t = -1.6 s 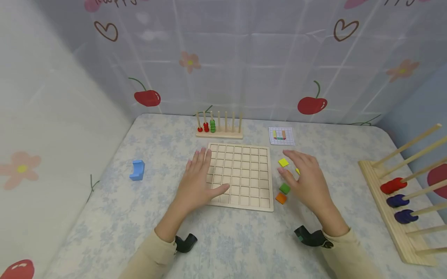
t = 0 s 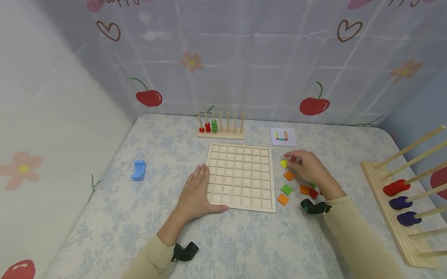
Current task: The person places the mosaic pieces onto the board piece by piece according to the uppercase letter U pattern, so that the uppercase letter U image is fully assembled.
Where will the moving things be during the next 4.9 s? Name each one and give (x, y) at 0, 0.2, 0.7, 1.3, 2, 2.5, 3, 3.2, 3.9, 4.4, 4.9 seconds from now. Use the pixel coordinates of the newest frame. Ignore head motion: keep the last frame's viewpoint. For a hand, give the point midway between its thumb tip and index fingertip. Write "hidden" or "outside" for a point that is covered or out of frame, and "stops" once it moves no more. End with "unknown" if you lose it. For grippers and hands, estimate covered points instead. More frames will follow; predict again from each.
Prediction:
yellow square tile: (284, 164) (284, 163) (287, 163) (269, 158) (235, 154) (225, 154) stops
right hand: (287, 161) (287, 161) (288, 163) (271, 157) (237, 153) (227, 153) (224, 153) (224, 154) (224, 155) (224, 156) (236, 155)

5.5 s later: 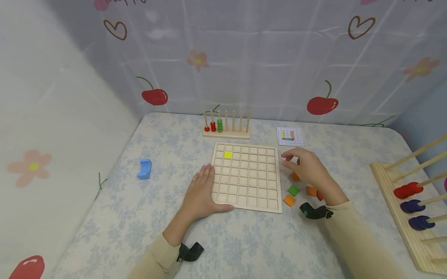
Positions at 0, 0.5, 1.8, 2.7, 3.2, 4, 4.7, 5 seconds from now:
yellow square tile: (309, 173) (309, 173) (309, 172) (293, 164) (264, 158) (230, 161) (226, 161) (226, 162)
right hand: (283, 161) (306, 166) (309, 173) (295, 164) (266, 158) (232, 159) (228, 161) (228, 163)

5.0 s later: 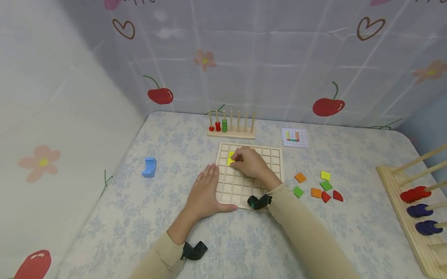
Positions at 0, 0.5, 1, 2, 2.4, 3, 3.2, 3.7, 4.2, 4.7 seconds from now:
yellow square tile: (325, 175) (325, 175) (325, 175) (325, 175) (325, 175) (325, 175) (326, 175) (318, 170) (282, 166) (250, 165)
right hand: (232, 163) (237, 162) (259, 164) (321, 171) (328, 173) (327, 175) (328, 176) (320, 170) (285, 166) (252, 164)

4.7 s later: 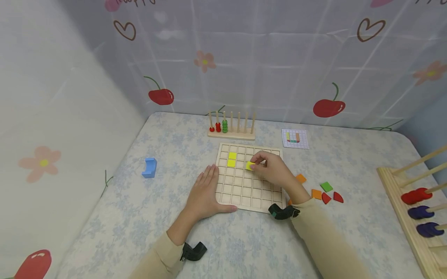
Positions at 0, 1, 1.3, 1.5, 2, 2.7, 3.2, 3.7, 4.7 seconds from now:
yellow square tile: (250, 166) (230, 170) stops
right hand: (252, 165) (232, 169) (231, 170) (232, 171) (237, 173) (284, 180) (320, 189) (328, 194) (326, 200)

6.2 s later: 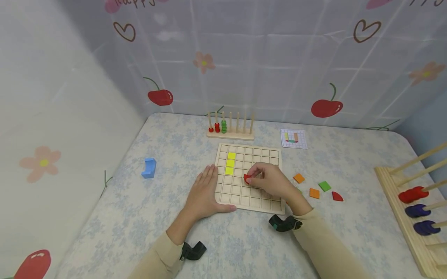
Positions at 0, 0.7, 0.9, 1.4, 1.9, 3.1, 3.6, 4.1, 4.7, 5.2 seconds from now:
red quarter-circle tile: (247, 178) (227, 178) stops
green square tile: (296, 192) (296, 192) (296, 192) (296, 192) (296, 192) (296, 192) (296, 192) (295, 191) (296, 190) (285, 183)
right hand: (249, 179) (229, 179) (229, 179) (230, 180) (233, 181) (296, 186) (299, 190) (298, 192) (297, 192) (286, 184)

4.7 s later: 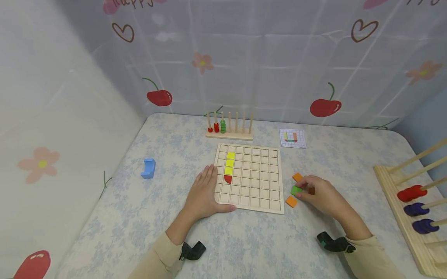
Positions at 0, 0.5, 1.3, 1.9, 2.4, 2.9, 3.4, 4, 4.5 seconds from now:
green square tile: (295, 190) (284, 183) (241, 180) (236, 180) stops
right hand: (297, 192) (285, 184) (242, 179) (237, 180) (238, 183) (252, 179) (291, 179) (323, 183) (325, 185)

